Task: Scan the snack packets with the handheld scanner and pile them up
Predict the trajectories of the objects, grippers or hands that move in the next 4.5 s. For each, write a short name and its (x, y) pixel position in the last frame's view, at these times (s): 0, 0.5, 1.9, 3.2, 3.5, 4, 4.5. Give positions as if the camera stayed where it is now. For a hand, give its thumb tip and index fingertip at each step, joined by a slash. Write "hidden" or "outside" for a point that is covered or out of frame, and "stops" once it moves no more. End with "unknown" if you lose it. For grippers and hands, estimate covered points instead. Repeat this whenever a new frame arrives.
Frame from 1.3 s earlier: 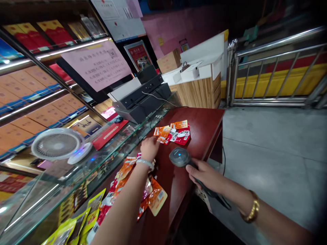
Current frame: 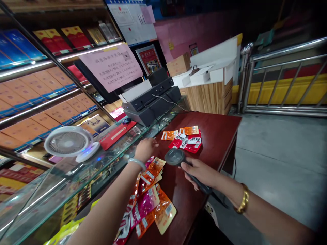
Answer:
gray handheld barcode scanner: (185, 168) (192, 162) (202, 176) (213, 177) (221, 174) (215, 172) (225, 175)
small orange snack packet: (170, 135) (167, 137) (178, 176) stops
red and white snack packet: (179, 142) (179, 142) (179, 143) (192, 142) (189, 147) (174, 163) (162, 163)
red and white snack packet: (193, 144) (193, 144) (193, 144) (193, 144) (193, 144) (193, 144) (197, 137)
left hand: (157, 145)/(156, 144) (166, 142)/(161, 136) (174, 142)/(169, 140) (189, 146)/(184, 138) (188, 153)/(180, 144) (169, 167)/(166, 154) (197, 135)/(185, 137)
right hand: (180, 163)/(180, 169) (188, 155)/(185, 161) (196, 172)/(195, 176) (208, 172)/(207, 179) (216, 168)/(213, 173) (210, 167)/(208, 173) (220, 171)/(217, 177)

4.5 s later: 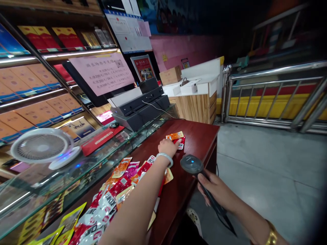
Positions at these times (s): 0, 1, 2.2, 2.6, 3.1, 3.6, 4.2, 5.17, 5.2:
gray handheld barcode scanner: (201, 178) (183, 182) (169, 190) (148, 230) (165, 200) (168, 192) (160, 201) (154, 202) (154, 201)
small orange snack packet: (175, 136) (175, 136) (140, 182) (78, 241) outside outside hidden hidden hidden
red and white snack packet: (181, 144) (152, 166) hidden hidden hidden hidden hidden hidden hidden
red and white snack packet: hidden hidden hidden hidden hidden hidden (117, 187) (131, 185) (131, 185)
large orange snack packet: hidden (139, 227) (139, 227) (139, 227) (135, 241) outside outside stops
left hand: (181, 141)/(171, 144) (150, 174)/(142, 168) (146, 187)/(144, 172) (104, 225)/(97, 207) (169, 194)/(162, 175) (157, 184)/(151, 170) (140, 191)/(135, 178) (140, 184)/(135, 178) (140, 184)/(135, 177)
right hand: (197, 174)/(195, 180) (178, 179)/(180, 185) (164, 186)/(168, 194) (141, 230)/(146, 227) (159, 194)/(163, 198) (161, 188)/(164, 189) (154, 196)/(156, 198) (154, 192)/(150, 195) (154, 193)/(150, 195)

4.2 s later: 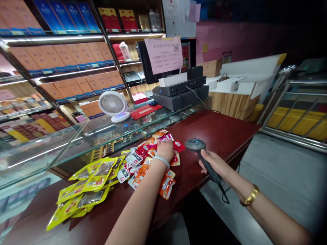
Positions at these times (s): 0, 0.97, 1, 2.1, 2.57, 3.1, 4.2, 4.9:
red and white snack packet: (167, 140) (180, 140) (179, 140) (208, 137) stops
red and white snack packet: hidden (176, 160) (176, 160) (178, 157) (180, 143) (204, 142) stops
red and white snack packet: hidden hidden hidden hidden hidden (172, 140) (174, 135) (181, 137)
left hand: (176, 151)/(172, 142) (179, 145)/(175, 141) (179, 145)/(175, 141) (177, 162)/(172, 152) (177, 147)/(175, 140) (174, 158)/(171, 149) (165, 135)/(167, 134) (176, 138)/(176, 136)

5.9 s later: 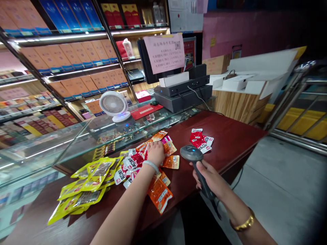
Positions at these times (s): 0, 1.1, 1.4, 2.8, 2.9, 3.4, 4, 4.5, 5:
gray handheld barcode scanner: (198, 168) (196, 175) (195, 174) (195, 179) (190, 180) (182, 175) (186, 177) stops
small orange snack packet: (171, 162) (169, 160) (168, 157) (177, 143) stops
red and white snack packet: hidden hidden hidden (150, 161) (151, 161) (157, 156) (183, 149) stops
small orange snack packet: hidden hidden hidden (159, 155) (159, 155) (159, 155) (159, 155) (159, 153) (159, 146)
large orange snack packet: (146, 181) (146, 181) (146, 181) (146, 181) (143, 195) (146, 202) stops
left hand: (167, 153)/(161, 147) (169, 159)/(166, 155) (166, 152)/(167, 153) (154, 161)/(146, 160) (154, 163)/(146, 164) (155, 154)/(152, 154) (165, 155)/(166, 145) (157, 157)/(154, 153) (158, 152)/(154, 150)
right hand: (196, 162)/(191, 165) (194, 169)/(190, 172) (193, 170)/(189, 172) (194, 176)/(193, 182) (188, 177)/(188, 183) (180, 171)/(179, 175) (185, 175)/(183, 178) (184, 173)/(182, 177) (186, 172)/(184, 176)

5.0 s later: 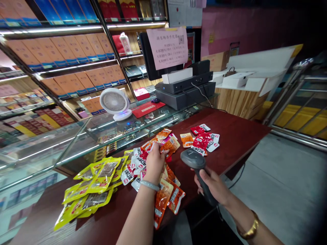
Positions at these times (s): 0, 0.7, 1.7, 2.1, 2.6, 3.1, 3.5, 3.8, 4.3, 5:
gray handheld barcode scanner: (199, 173) (203, 161) (200, 159) (197, 158) (194, 155) (201, 161) (200, 160) (202, 161) (202, 165) (204, 165)
small orange snack packet: (163, 134) (163, 134) (167, 131) (164, 133) (180, 132) (208, 135) (208, 135) (208, 135) (208, 135) hidden
small orange snack packet: (170, 144) (193, 135) (193, 135) (193, 135) hidden hidden hidden hidden hidden hidden
magenta snack packet: (170, 139) (170, 139) (170, 139) (170, 139) (170, 139) (170, 139) (170, 139) (175, 152) (181, 142) (204, 130)
left hand: (166, 151)/(161, 148) (162, 153)/(161, 144) (168, 132)/(165, 130) (161, 137)/(158, 136) (171, 135)/(168, 136) (169, 138)/(165, 136) (170, 132)/(169, 135) (174, 151)/(172, 146) (179, 138)/(172, 141) (167, 146)/(166, 140)
right hand: (199, 170)/(195, 174) (203, 155)/(197, 160) (199, 152)/(194, 158) (196, 153)/(193, 159) (193, 149)/(188, 156) (200, 155)/(195, 161) (199, 154)/(194, 159) (200, 155)/(196, 160) (201, 160)/(198, 167) (203, 159)/(199, 165)

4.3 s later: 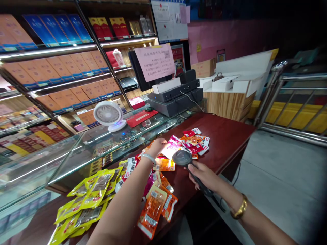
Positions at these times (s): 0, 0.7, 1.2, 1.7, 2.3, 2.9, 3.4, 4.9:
gray handheld barcode scanner: (191, 169) (193, 169) (191, 160) (196, 164) (190, 171) (198, 169) (203, 170) (194, 168)
magenta snack packet: (172, 148) (187, 136) (187, 136) (187, 136) (187, 136) hidden hidden hidden
small orange snack packet: (163, 151) (164, 151) (171, 146) (193, 139) (193, 139) hidden hidden hidden
small orange snack packet: (166, 165) (166, 165) (166, 165) (166, 165) (173, 146) (190, 137) (196, 131) (196, 131)
left hand: (171, 144)/(165, 147) (161, 153)/(160, 147) (165, 149)/(163, 144) (174, 151)/(173, 144) (173, 144)/(168, 144) (186, 134)/(183, 134) (196, 152)/(189, 137) (173, 146)/(168, 143)
right hand: (188, 164)/(188, 171) (191, 163)/(190, 169) (189, 155)/(186, 160) (194, 159)/(192, 165) (187, 167)/(186, 172) (195, 164)/(192, 169) (200, 166)/(199, 171) (191, 163)/(189, 168)

